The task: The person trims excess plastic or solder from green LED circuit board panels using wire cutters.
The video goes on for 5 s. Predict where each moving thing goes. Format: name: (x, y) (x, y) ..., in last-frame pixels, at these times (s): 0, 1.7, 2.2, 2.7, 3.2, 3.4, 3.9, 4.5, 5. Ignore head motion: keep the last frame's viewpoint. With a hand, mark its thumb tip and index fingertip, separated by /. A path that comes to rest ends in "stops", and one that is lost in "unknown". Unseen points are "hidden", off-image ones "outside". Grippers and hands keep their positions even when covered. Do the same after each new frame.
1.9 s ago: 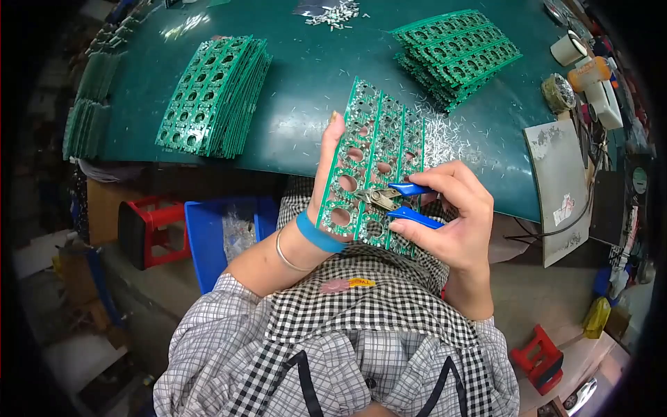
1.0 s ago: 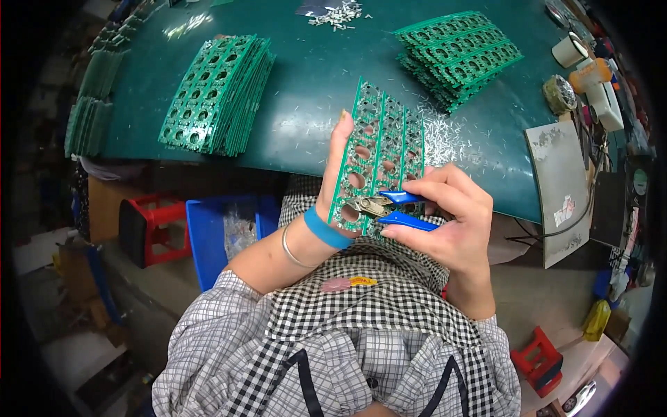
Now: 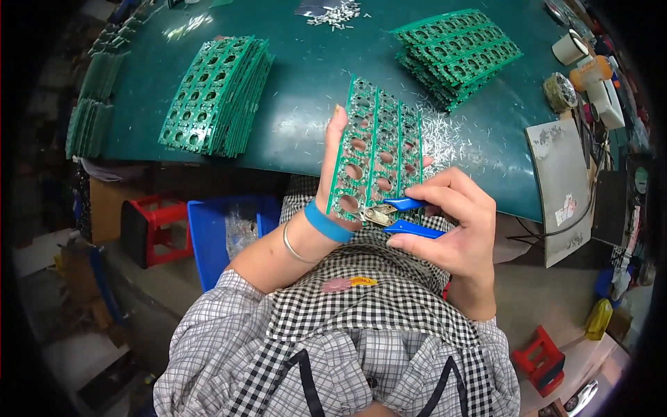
blue-handled wire cutters: (394, 216) (465, 155) (464, 146) (487, 153) (502, 158) (501, 150) (434, 176) (448, 170) (451, 178)
green circuit board panel: (377, 152) (218, 84) (202, 87) stops
green circuit board panel: (459, 44) (459, 44) (459, 44) (460, 47) (387, 6) (376, 129) (348, 196) (359, 195) (355, 192)
left hand: (336, 103)/(407, 121) (244, 97)/(208, 59) (281, 38)/outside (469, 72)/(453, 11) outside (295, 69)/(410, 78) (291, 135)/(397, 151) (316, 128)/(410, 159) (314, 122)/(407, 151)
right hand: (393, 240)/(414, 190) (459, 160)/(478, 146) (456, 155)/(478, 142) (482, 167)/(504, 154) (499, 169)/(521, 159) (495, 169)/(507, 152) (427, 192)/(453, 161) (442, 185)/(470, 158) (445, 193)/(466, 165)

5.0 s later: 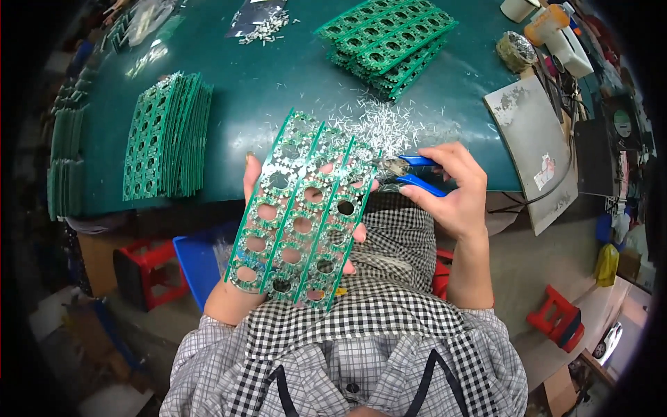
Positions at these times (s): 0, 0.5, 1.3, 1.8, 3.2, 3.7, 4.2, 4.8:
blue-handled wire cutters: (409, 170) (400, 172) (392, 177) (392, 185) (382, 201) (379, 205) (384, 209) (377, 211)
green circuit board panel: (306, 208) (309, 209) (312, 206) (313, 202) (310, 201) (308, 196) (304, 191) (304, 191)
left hand: (251, 150)/(352, 154) (253, 151)/(354, 158) (256, 149)/(352, 155) (258, 145)/(354, 152) (256, 147)/(337, 143) (258, 142)/(343, 147) (247, 138)/(337, 137) (250, 137)/(337, 136)
right hand: (405, 186)/(422, 152) (400, 188)/(419, 155) (394, 195)/(412, 162) (393, 201)/(409, 166) (384, 218)/(399, 180) (380, 224)/(394, 182) (385, 227)/(398, 185) (380, 229)/(394, 189)

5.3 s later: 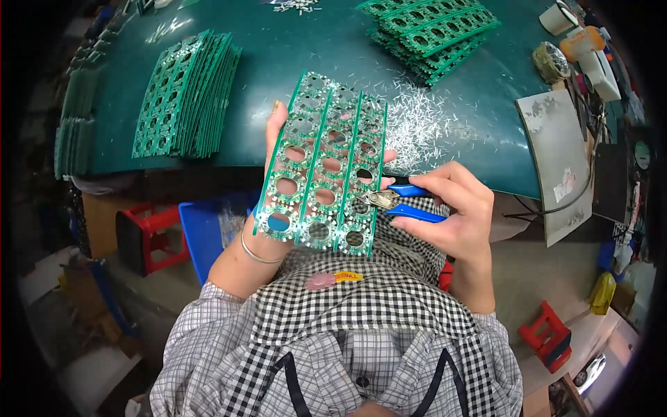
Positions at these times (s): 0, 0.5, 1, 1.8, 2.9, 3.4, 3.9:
blue-handled wire cutters: (397, 200) (402, 208) (395, 215) (401, 223) (386, 205) (396, 200) (395, 189)
green circuit board panel: (330, 160) (329, 155) (329, 152) (325, 148) (342, 147) (348, 151) (352, 157)
left hand: (281, 99)/(370, 110) (277, 93)/(371, 106) (275, 91)/(369, 103) (266, 92)/(361, 98) (285, 91)/(378, 104) (293, 94)/(382, 107) (303, 97)/(383, 112)
right hand: (398, 220)/(417, 177) (402, 229)/(419, 183) (396, 235)/(413, 187) (404, 244)/(418, 194) (388, 230)/(405, 177) (395, 220)/(411, 175) (394, 211)/(412, 168)

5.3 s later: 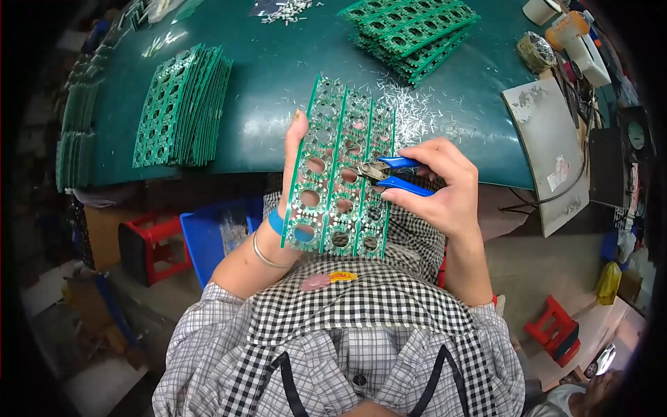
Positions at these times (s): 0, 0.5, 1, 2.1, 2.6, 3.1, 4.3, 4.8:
blue-handled wire cutters: (387, 173) (399, 165) (393, 168) (399, 150) (407, 141) (400, 144) (411, 128) (408, 120)
green circuit board panel: (347, 165) (347, 167) (350, 170) (349, 176) (349, 178) (351, 183) (354, 189) (359, 191)
left hand: (300, 107)/(365, 124) (299, 108)/(368, 124) (303, 112)/(376, 130) (303, 116)/(386, 136) (302, 119)/(387, 135) (307, 122)/(388, 139) (307, 127)/(385, 141) (313, 129)/(392, 147)
right hand: (386, 190)/(404, 151) (397, 184)/(415, 148) (394, 185)/(410, 152) (399, 167)/(416, 132) (404, 160)/(422, 129) (401, 160)/(419, 131) (410, 144)/(426, 116) (405, 137)/(424, 107)

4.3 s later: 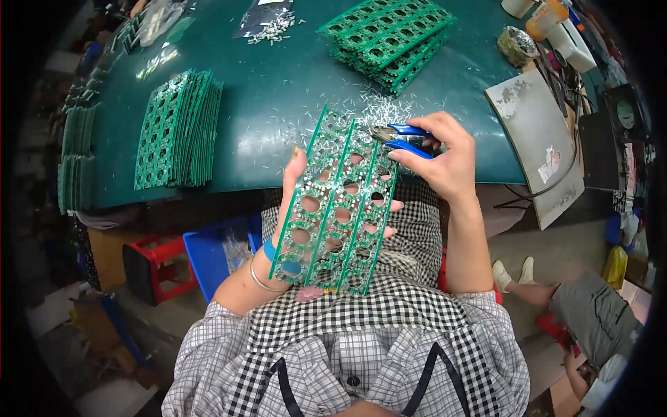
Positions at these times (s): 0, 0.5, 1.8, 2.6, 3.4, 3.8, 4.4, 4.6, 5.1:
blue-handled wire cutters: (396, 137) (392, 129) (391, 138) (417, 162) (405, 154) (404, 152) (382, 157) (384, 157) (376, 165)
green circuit board panel: (344, 200) (348, 202) (351, 201) (364, 209) (363, 207) (363, 207) (359, 203) (357, 203) (352, 204)
left hand: (295, 144)/(371, 151) (300, 146)/(378, 156) (306, 143)/(387, 157) (286, 176)/(400, 168) (301, 157)/(395, 174) (305, 153)/(392, 170) (304, 149)/(384, 162) (303, 150)/(385, 162) (289, 153)/(377, 157)
right hand: (396, 152)/(410, 123) (390, 145)/(407, 114) (390, 156)/(410, 121) (410, 185)/(445, 133) (405, 176)/(432, 127) (403, 175)/(425, 130) (383, 177)/(403, 133) (385, 179)/(403, 138) (380, 184)/(396, 140)

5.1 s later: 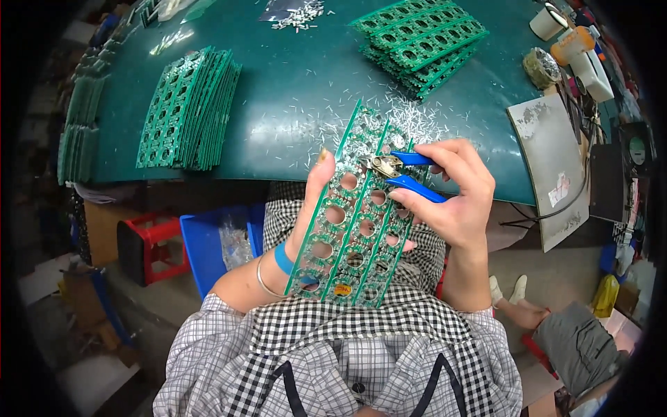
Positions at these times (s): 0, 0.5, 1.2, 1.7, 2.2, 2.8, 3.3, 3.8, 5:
blue-handled wire cutters: (397, 170) (392, 176) (398, 178) (390, 186) (431, 124) (424, 119) (424, 119) (474, 134) (528, 346)
green circuit board panel: (367, 206) (365, 204) (367, 202) (371, 201) (324, 167) (298, 147) (311, 156) (363, 181) (368, 196)
left hand: (308, 146)/(397, 162) (309, 143)/(395, 161) (318, 140)/(399, 161) (331, 135)/(399, 159) (283, 109)/(353, 111) (266, 102)/(323, 103) (267, 107)/(332, 105) (312, 119)/(398, 133) (315, 131)/(405, 150)
right hand: (398, 189)/(421, 147) (390, 196)/(415, 151) (394, 200)/(416, 160) (390, 205)/(413, 167) (417, 134)/(448, 120) (411, 133)/(441, 117) (411, 135)/(441, 117) (481, 141)/(471, 126) (538, 344)/(508, 337)

